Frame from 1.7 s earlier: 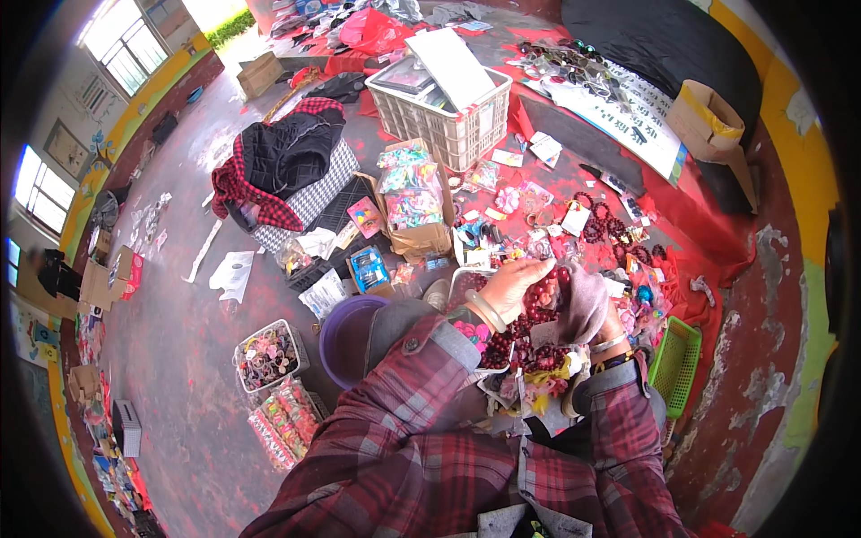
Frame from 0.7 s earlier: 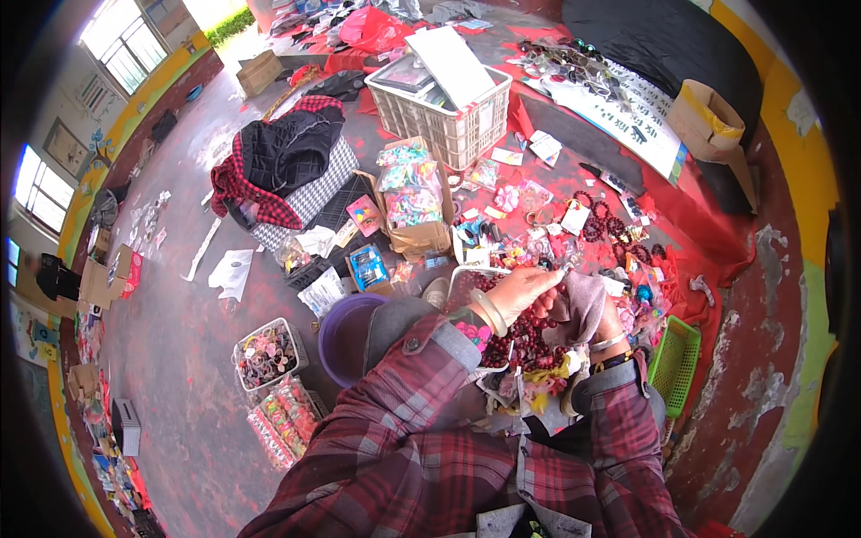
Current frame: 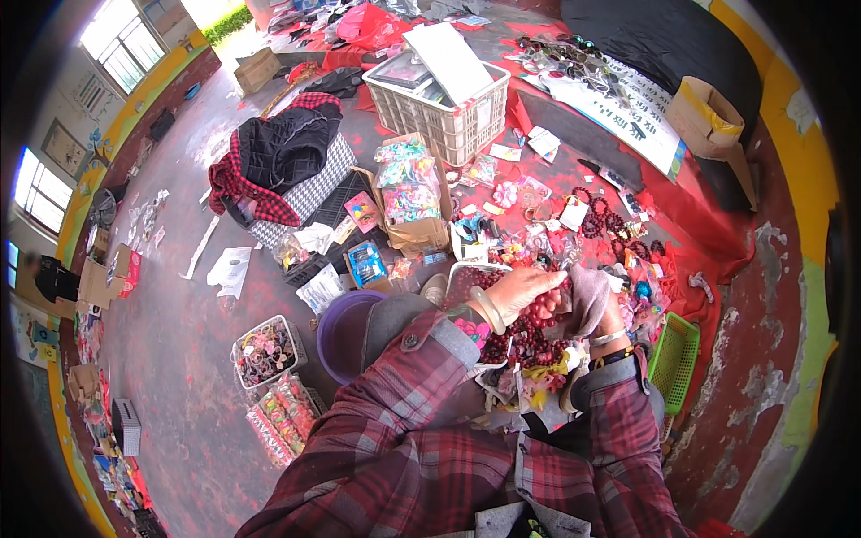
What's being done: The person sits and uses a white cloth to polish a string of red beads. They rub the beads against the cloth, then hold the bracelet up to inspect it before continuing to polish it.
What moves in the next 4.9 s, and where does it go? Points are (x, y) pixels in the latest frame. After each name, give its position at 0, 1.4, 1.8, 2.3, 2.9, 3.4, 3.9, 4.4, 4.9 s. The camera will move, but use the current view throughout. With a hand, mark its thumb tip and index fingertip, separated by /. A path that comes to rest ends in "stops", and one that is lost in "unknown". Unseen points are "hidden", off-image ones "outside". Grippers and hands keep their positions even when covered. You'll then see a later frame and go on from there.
pale pinkish-white cloth: (585, 301) (580, 299) (573, 296) (594, 290) (628, 303) (683, 311) (685, 320) (664, 298) (583, 290)
red bead bracelet: (548, 303) (547, 290) (545, 274) (527, 267) (476, 283) hidden hidden hidden hidden
red bead bracelet: hidden hidden hidden hidden hidden hidden (538, 329) (564, 299) (563, 269)
left hand: (558, 273)/(560, 289) (538, 253)/(548, 270) (533, 244)/(549, 256) (511, 251)/(514, 253) (472, 276)/(476, 279) (506, 292)/(502, 291) (541, 350)/(539, 346) (562, 302)/(572, 287) (556, 265)/(564, 256)
right hand: (564, 290)/(570, 284) (556, 282)/(559, 279) (555, 277)/(560, 277) (589, 279)/(591, 275) (619, 300)/(625, 282) (674, 298)/(675, 289) (679, 327)/(682, 320) (650, 291)/(654, 283) (566, 290)/(572, 278)

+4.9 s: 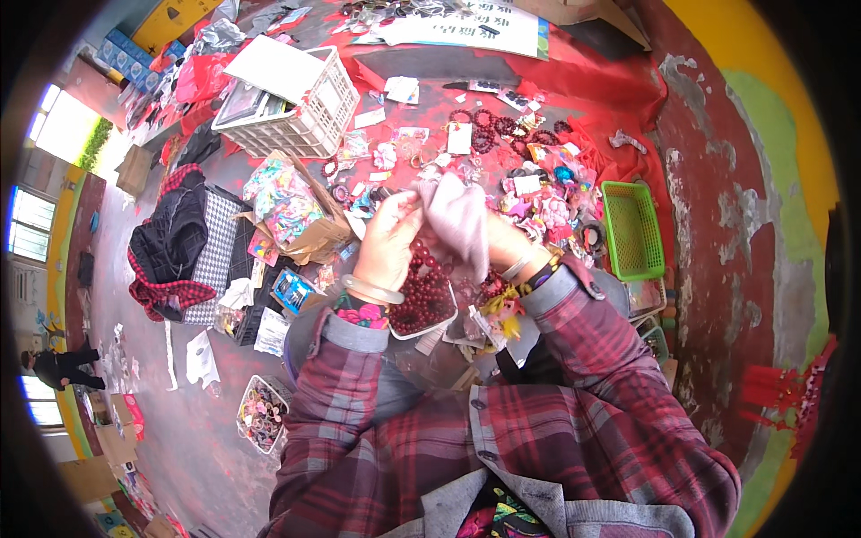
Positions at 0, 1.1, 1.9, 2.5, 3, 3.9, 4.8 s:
left hand: (411, 212)/(418, 198) (421, 210)/(419, 197) (418, 212)/(422, 199) (416, 218)/(404, 188) (423, 222)/(409, 191) (398, 207)/(391, 184) (403, 205)/(412, 195)
right hand: (438, 229)/(438, 214) (432, 208)/(429, 203) (443, 222)/(436, 210) (437, 209)/(426, 200) (444, 198)/(437, 194) (452, 186)/(437, 187) (457, 179)/(442, 184)

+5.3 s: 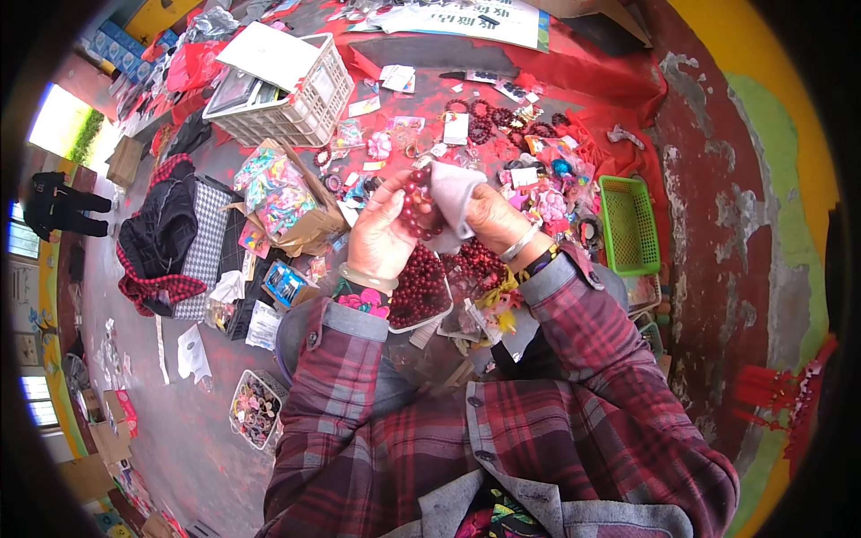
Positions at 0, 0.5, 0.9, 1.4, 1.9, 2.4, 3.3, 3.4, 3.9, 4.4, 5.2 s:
pale pinkish-white cloth: (453, 202) (457, 198) (464, 203) (457, 199) (471, 188) (459, 205) (465, 190) (475, 191) (453, 209) (480, 193) (472, 195)
red bead bracelet: (420, 203) (432, 224) (421, 202) (429, 219) (423, 202) (426, 227) (432, 225) (435, 214) (418, 227) (412, 208) (429, 211)
left hand: (397, 194)/(410, 173) (417, 195)/(434, 205) (380, 184)/(400, 186) (410, 194)/(429, 201) (389, 188)/(409, 192) (414, 198)/(433, 210) (416, 203)/(431, 207) (404, 197)/(422, 199) (406, 194)/(428, 209) (373, 184)/(398, 201) (400, 192)/(417, 196)
right hand: (448, 192)/(431, 174) (444, 189)/(434, 198) (472, 164)/(453, 163) (449, 179)/(436, 188) (470, 176)/(450, 173) (450, 179)/(437, 189) (465, 177)/(449, 174) (481, 170)/(458, 163) (443, 201)/(431, 198) (480, 175)/(456, 172) (473, 177)/(451, 172)

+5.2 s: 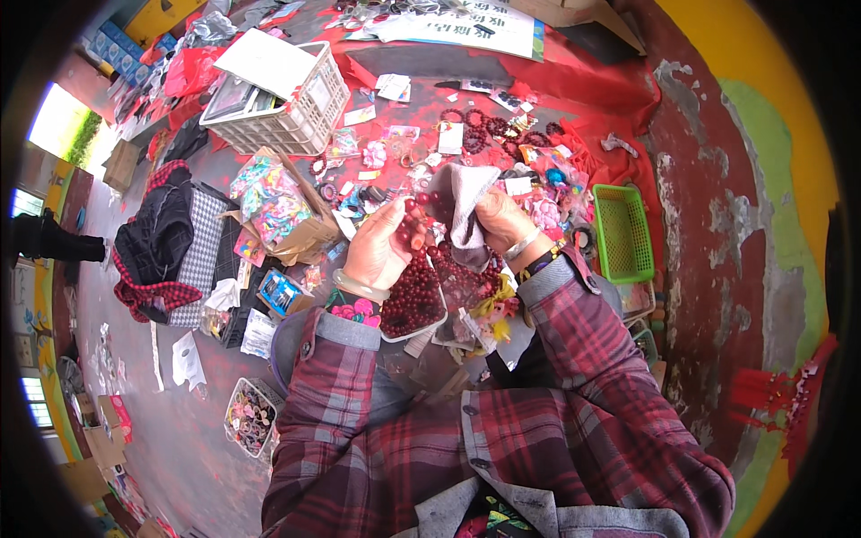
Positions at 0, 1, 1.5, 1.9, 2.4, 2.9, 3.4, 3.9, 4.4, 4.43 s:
pale pinkish-white cloth: (465, 206) (452, 216) (452, 213) (450, 216) (450, 210) (457, 222) (465, 206) (455, 211) (447, 214) (448, 214)
left hand: (395, 203)/(411, 207) (390, 198)/(415, 216) (390, 199)/(413, 206) (399, 203)/(417, 213) (388, 199)/(410, 202) (402, 198)/(422, 209) (417, 208)/(432, 217) (411, 206)/(423, 212) (388, 197)/(405, 198) (390, 197)/(407, 199)
right hand: (467, 189)/(445, 183) (439, 203)/(423, 203) (444, 199)/(429, 195) (441, 201)/(426, 204) (445, 196)/(430, 189) (453, 194)/(436, 190) (459, 196)/(445, 188) (452, 198)/(437, 193) (443, 200)/(430, 194) (443, 199)/(430, 193)

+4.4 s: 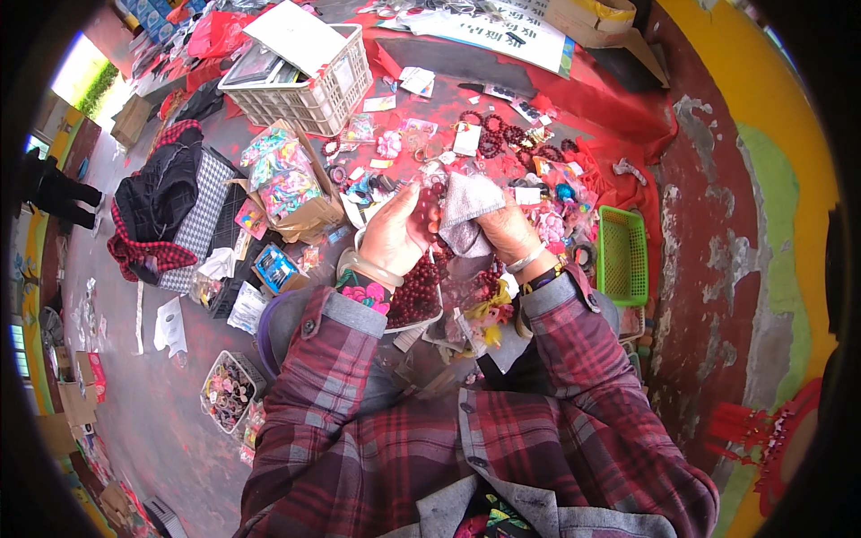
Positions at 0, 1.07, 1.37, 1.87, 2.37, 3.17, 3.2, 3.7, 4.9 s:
pale pinkish-white cloth: (470, 211) (493, 258) (505, 268) (509, 274) (504, 288) (500, 286) (499, 286) (478, 293) (501, 214)
red bead bracelet: (429, 213) hidden hidden hidden hidden hidden hidden hidden (449, 226)
purple plastic basin: (272, 336) (272, 336) (272, 336) (294, 345) (304, 343) (314, 356) (314, 357) (312, 360) (273, 355)
left hand: (414, 185)/(430, 190) (257, 269)/(270, 261) (290, 359)/(296, 355) (326, 380)/(332, 378) (328, 379)/(331, 379) (347, 399)/(346, 399) (345, 398)/(346, 398) (330, 399)/(327, 400) (425, 203)/(438, 195)
right hand: (468, 195)/(454, 188) (489, 245)/(481, 233) (498, 255)/(492, 243) (509, 260)/(502, 246) (500, 273)/(496, 260) (498, 280)/(491, 267) (497, 280)/(490, 268) (475, 286)/(470, 269) (519, 185)/(493, 181)

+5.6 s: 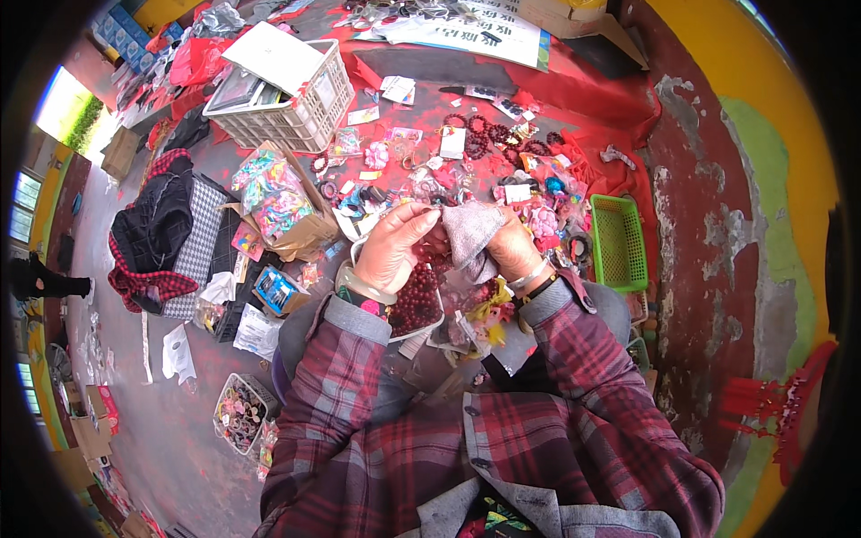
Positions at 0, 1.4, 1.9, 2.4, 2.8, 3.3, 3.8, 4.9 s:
red bead bracelet: (435, 241) (438, 227) (433, 234) (432, 237) (423, 227) (433, 241) (430, 222) (433, 245)
left hand: (426, 212)/(437, 211) (415, 205)/(427, 207) (434, 214)/(442, 219) (433, 220)/(437, 221) (417, 211)/(423, 207) (430, 218)/(441, 224) (409, 204)/(429, 210) (424, 213)/(439, 226)
right hand: (464, 224)/(453, 214) (485, 204)/(465, 199) (471, 212)/(455, 205) (460, 221)/(447, 216) (461, 220)/(446, 211) (469, 203)/(448, 214) (462, 218)/(448, 203) (466, 213)/(449, 216)

